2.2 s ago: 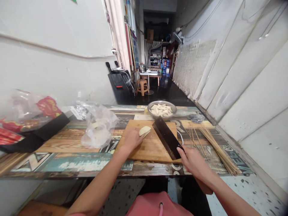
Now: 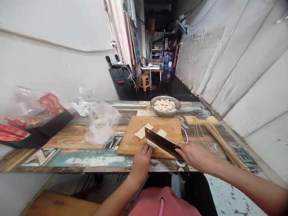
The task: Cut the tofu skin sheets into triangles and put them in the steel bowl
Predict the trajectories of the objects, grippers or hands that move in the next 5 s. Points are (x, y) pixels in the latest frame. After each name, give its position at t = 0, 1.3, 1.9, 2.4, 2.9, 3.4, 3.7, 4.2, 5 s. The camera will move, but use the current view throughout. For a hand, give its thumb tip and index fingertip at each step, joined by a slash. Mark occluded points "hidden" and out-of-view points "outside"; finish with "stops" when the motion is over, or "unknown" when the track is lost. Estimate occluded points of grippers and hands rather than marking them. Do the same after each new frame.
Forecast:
black cleaver with wooden handle: (163, 143) (184, 139) (188, 138) (175, 144) (170, 146) (168, 140) (179, 137) (188, 140) (170, 137)
pale tofu skin sheet: (151, 144) (157, 132) (164, 135) (159, 143) (155, 143) (158, 143) (160, 144) hidden hidden
pale tofu skin sheet: (143, 131) (143, 131) (143, 131) (143, 131) (143, 131) (143, 131) (143, 131) (143, 131) (151, 135)
left hand: (150, 152)/(153, 147) (154, 135)/(158, 131) (167, 137)/(166, 131) (155, 150)/(158, 146) (155, 151)/(159, 145) (157, 148)/(159, 146) (155, 146)/(163, 144) (166, 109)/(167, 105) (148, 139)/(148, 139)
right hand: (177, 149)/(181, 153) (196, 150)/(196, 159) (198, 151)/(199, 161) (189, 154)/(190, 161) (183, 153)/(185, 161) (181, 149)/(181, 152) (192, 147)/(190, 155) (199, 152)/(197, 161) (183, 146)/(182, 151)

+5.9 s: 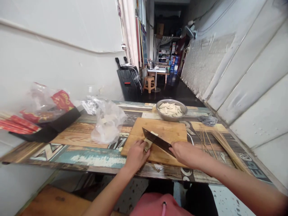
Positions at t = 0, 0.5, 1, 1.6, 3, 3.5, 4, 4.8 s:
black cleaver with wooden handle: (159, 142) (176, 150) (176, 153) (176, 139) (193, 149) (192, 150) (192, 151) (182, 146)
pale tofu skin sheet: (148, 143) (152, 135) (152, 135) (152, 135) (152, 135) (152, 135) (152, 135) (163, 145)
left hand: (149, 150)/(148, 147) (163, 159)/(168, 155) (164, 159)/(168, 156) (164, 156)/(166, 155) (172, 113)/(170, 111) (165, 141)/(165, 138) (168, 110)/(166, 109) (165, 151)/(164, 147)
right hand: (170, 148)/(174, 152) (192, 159)/(193, 166) (192, 163)/(195, 172) (191, 155)/(189, 156) (204, 162)/(200, 170) unknown

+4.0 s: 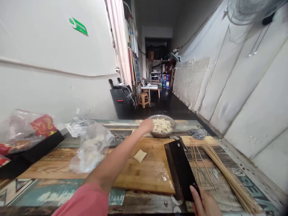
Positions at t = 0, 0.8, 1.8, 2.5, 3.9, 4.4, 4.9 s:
black cleaver with wooden handle: (180, 170) (167, 165) (156, 164) (169, 159) hidden hidden hidden
translucent plastic bag: (91, 148) (91, 148) (91, 148) (91, 148) (92, 144) (87, 140) (80, 135)
pale tofu skin sheet: (140, 156) (150, 166) (147, 166) (148, 168) hidden hidden hidden
left hand: (154, 126)/(153, 125) (151, 174)/(151, 169) (145, 174)/(150, 169) (145, 174)/(149, 165) (88, 145)/(91, 146) unknown
right hand: (191, 186)/(188, 192) (181, 178)/(181, 184) (169, 170)/(175, 177) (182, 174)/(182, 183) unknown

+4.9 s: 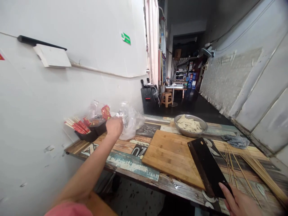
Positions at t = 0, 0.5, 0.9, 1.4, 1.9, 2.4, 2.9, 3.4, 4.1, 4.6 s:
black cleaver with wooden handle: hidden (210, 159) (200, 162) (193, 160) (192, 159) (189, 163) (185, 154) (201, 150) (206, 172) (197, 161)
pale tofu skin sheet: hidden (170, 151) (181, 158) (182, 158) (177, 159) (175, 159) (175, 160) (186, 154) (190, 165) (188, 162)
left hand: (123, 122)/(122, 123) (166, 152)/(165, 154) (180, 164)/(176, 155) (182, 167)/(181, 161) (175, 165)/(177, 163) (175, 167)/(178, 165) (173, 165)/(176, 164) (190, 159)/(186, 154) (195, 173)/(195, 172) (191, 172)/(191, 171)

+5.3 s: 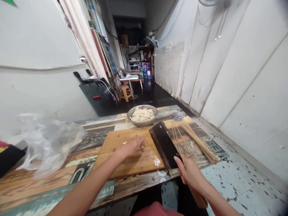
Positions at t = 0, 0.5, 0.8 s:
pale tofu skin sheet: (141, 147) (137, 115) hidden
left hand: (138, 152)/(142, 147) (141, 118)/(139, 113) (123, 158)/(131, 149)

